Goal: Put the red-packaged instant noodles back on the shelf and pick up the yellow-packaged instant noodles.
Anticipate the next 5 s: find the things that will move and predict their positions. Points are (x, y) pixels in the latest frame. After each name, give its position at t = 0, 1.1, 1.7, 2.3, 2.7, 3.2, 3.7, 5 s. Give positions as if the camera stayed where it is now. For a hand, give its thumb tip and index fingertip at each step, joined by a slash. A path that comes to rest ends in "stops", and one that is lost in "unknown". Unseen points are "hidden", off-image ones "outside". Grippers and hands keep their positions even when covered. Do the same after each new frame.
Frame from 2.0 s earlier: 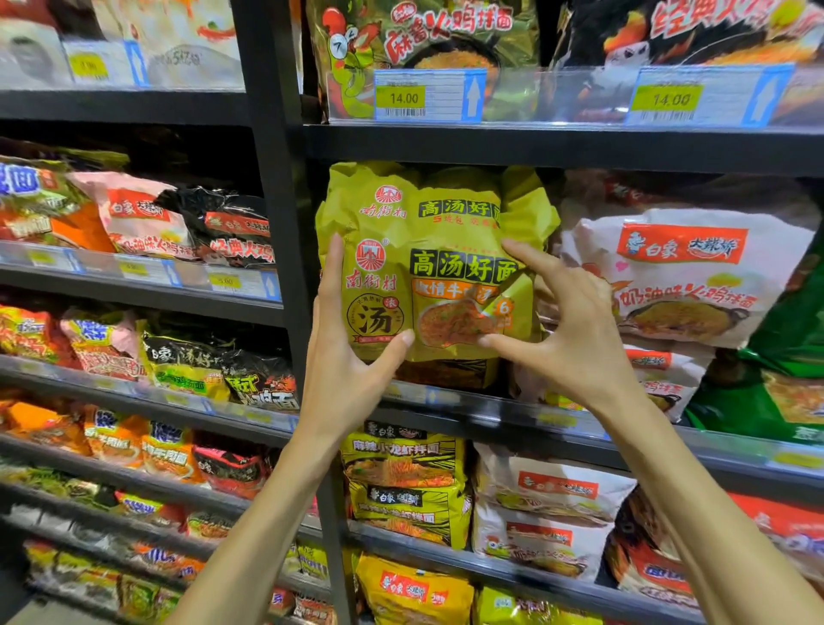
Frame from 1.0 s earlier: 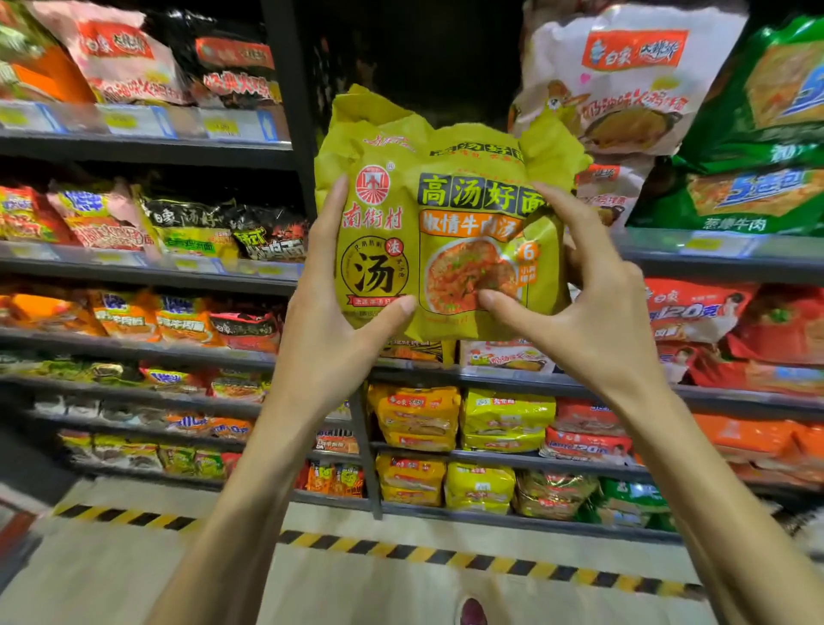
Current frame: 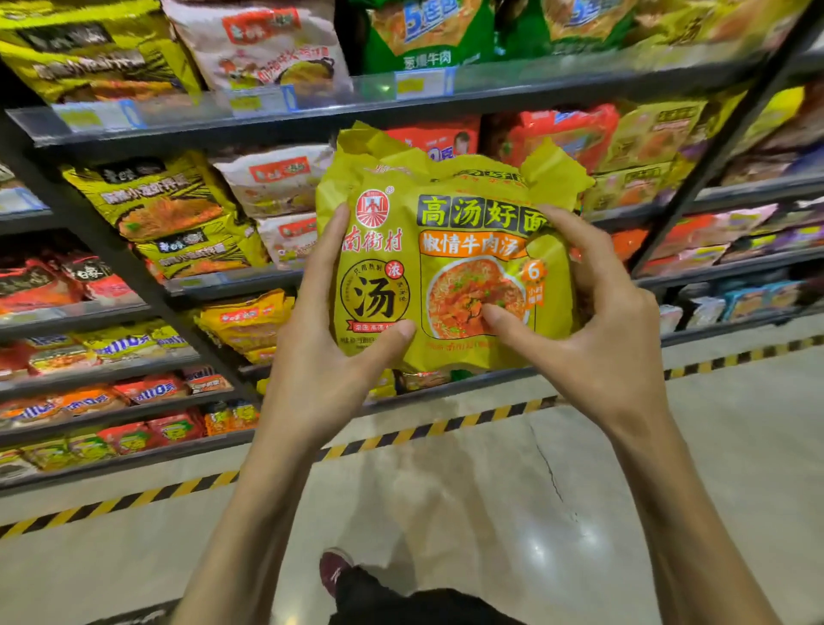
yellow-green beef soup noodle multipack: (451, 258) outside outside outside outside outside outside outside
left hand: (413, 326)/(349, 210) (803, 193)/(810, 81) outside outside outside outside outside outside
right hand: (488, 312)/(542, 208) outside outside outside outside outside outside outside

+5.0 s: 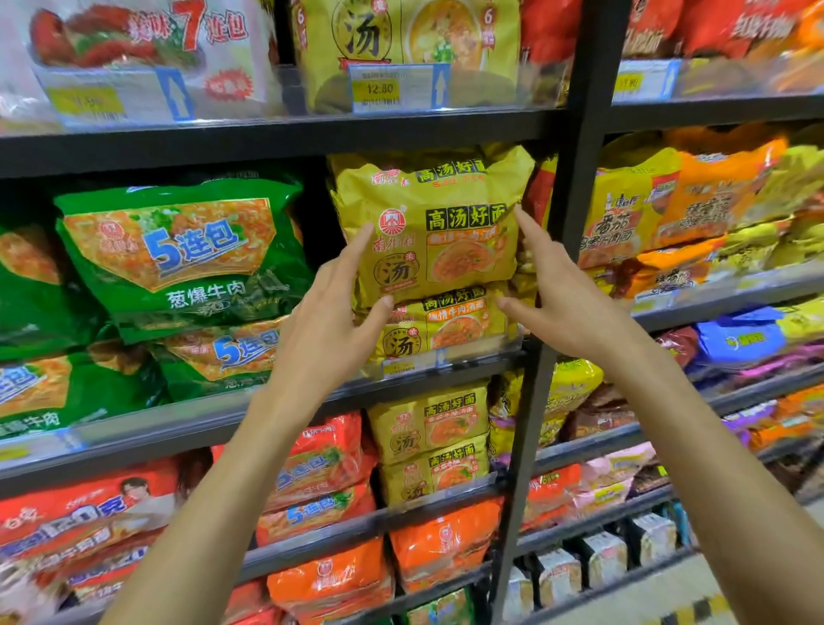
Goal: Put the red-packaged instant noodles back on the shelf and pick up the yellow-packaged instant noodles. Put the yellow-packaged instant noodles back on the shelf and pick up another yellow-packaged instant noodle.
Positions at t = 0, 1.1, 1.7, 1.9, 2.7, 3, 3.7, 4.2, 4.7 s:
yellow-green beef soup noodle multipack: (434, 225) (401, 229) stops
left hand: (389, 294)/(368, 219) (625, 459)/(586, 403) outside outside outside outside outside outside outside
right hand: (496, 300)/(518, 208) outside/(792, 454) outside outside outside outside outside outside outside

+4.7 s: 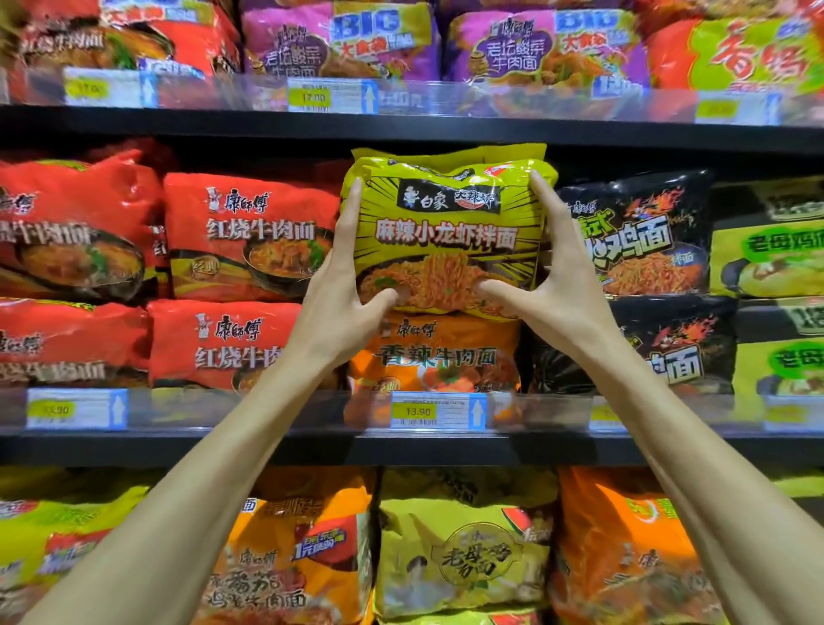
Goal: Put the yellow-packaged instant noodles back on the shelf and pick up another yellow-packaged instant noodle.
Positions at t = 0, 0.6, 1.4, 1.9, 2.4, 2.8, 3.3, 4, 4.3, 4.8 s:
yellow and black crayfish noodle multipack: (447, 235) (452, 231) (452, 227) (382, 527) outside hidden hidden hidden hidden hidden
left hand: (392, 289)/(357, 182) (410, 282)/(366, 170) (421, 311)/(348, 174) unknown
right hand: (478, 283)/(536, 174) (485, 286)/(555, 162) (524, 293)/(612, 131) unknown

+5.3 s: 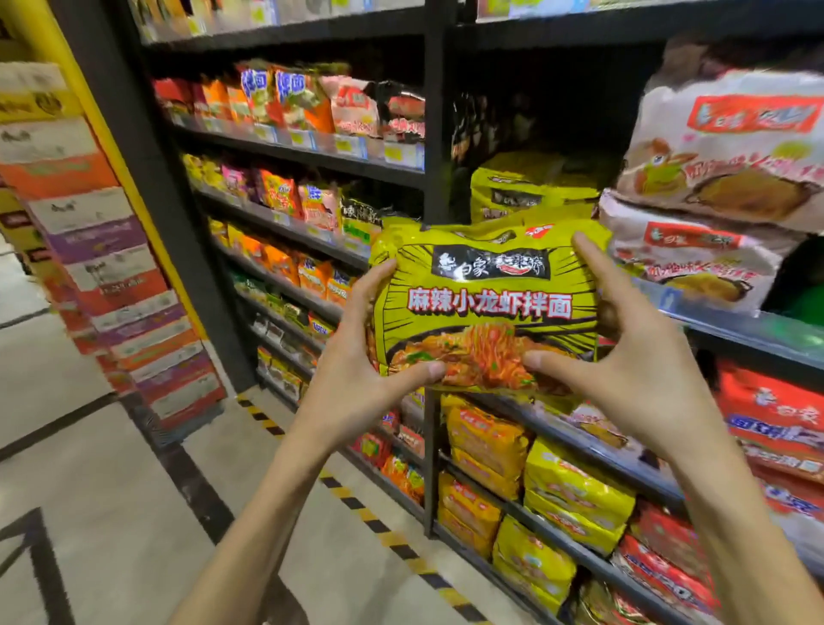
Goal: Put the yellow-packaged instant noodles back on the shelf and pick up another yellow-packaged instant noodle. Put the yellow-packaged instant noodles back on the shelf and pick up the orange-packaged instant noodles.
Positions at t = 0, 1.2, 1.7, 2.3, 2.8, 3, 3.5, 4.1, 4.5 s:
yellow and black crayfish noodle multipack: (487, 305) (508, 98) (527, 101) (535, 99) (538, 103) (538, 105) (528, 101) (505, 102) (505, 102)
left hand: (447, 366)/(396, 259) (490, 186)/(474, 115) (517, 154)/(502, 84) (522, 155)/(503, 95) (521, 157)/(504, 100) (521, 157)/(504, 100) (514, 174)/(498, 112) (497, 188)/(498, 148) (498, 235)/(516, 204)
right hand: (522, 367)/(577, 231) (559, 184)/(591, 115) (573, 147)/(611, 85) (577, 157)/(615, 89) (582, 159)/(618, 95) (581, 158)/(622, 96) (570, 161)/(610, 93) (564, 182)/(588, 114) (563, 266)/(605, 245)

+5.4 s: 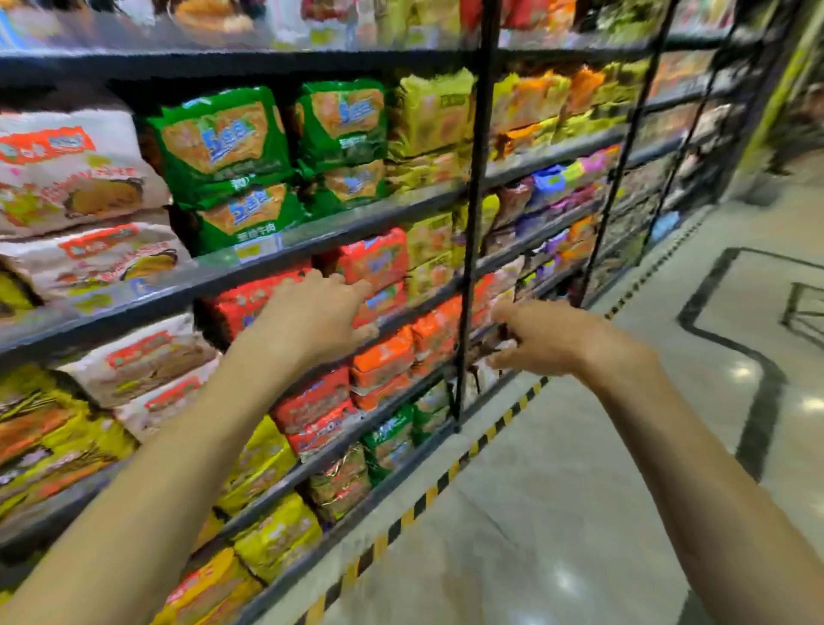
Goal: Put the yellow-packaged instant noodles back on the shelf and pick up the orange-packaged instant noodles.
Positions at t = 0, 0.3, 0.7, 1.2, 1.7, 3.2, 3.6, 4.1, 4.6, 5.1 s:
left hand: (378, 328)/(365, 293) (523, 324)/(514, 286) (613, 277)/(599, 253) (691, 232)/(681, 213) (744, 197)/(728, 182) (673, 152)/(657, 150) (655, 140)/(645, 135) (617, 105)/(613, 82) (614, 99)/(623, 69) (625, 97)/(632, 69)
right hand: (483, 357)/(492, 326) (618, 364)/(619, 329) (699, 309)/(698, 280) (753, 254)/(745, 231) (787, 221)/(775, 205) (695, 151)/(683, 146) (676, 138)/(665, 123) (631, 100)/(636, 76) (615, 104)/(632, 69) (627, 106)/(646, 72)

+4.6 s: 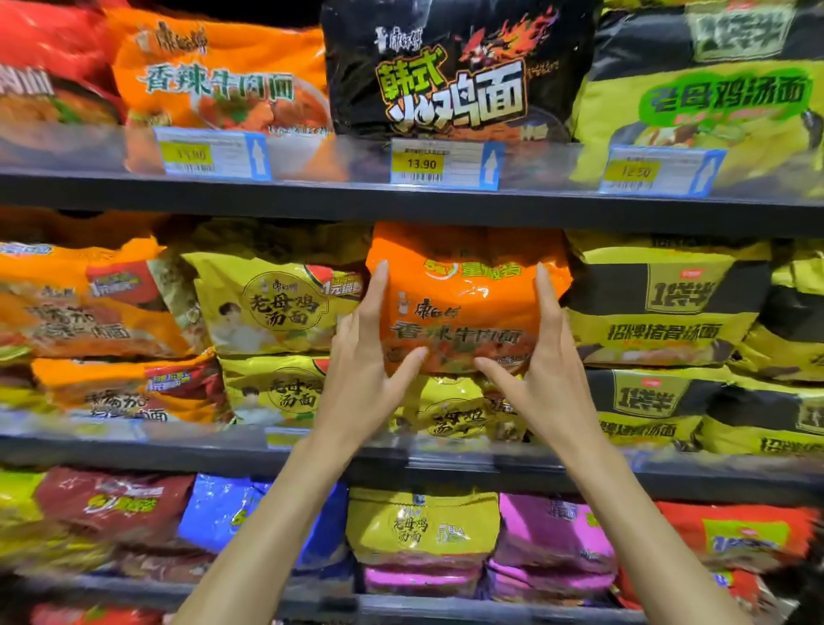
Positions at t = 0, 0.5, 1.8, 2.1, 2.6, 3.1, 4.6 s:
orange spicy beef noodle multipack: (463, 300) (459, 314) (406, 575) outside (13, 141) outside outside
left hand: (430, 348)/(382, 262) (417, 360)/(352, 275) outside/(123, 536) outside outside outside outside
right hand: (473, 360)/(541, 266) (475, 388)/(555, 294) outside/(573, 599) outside unknown

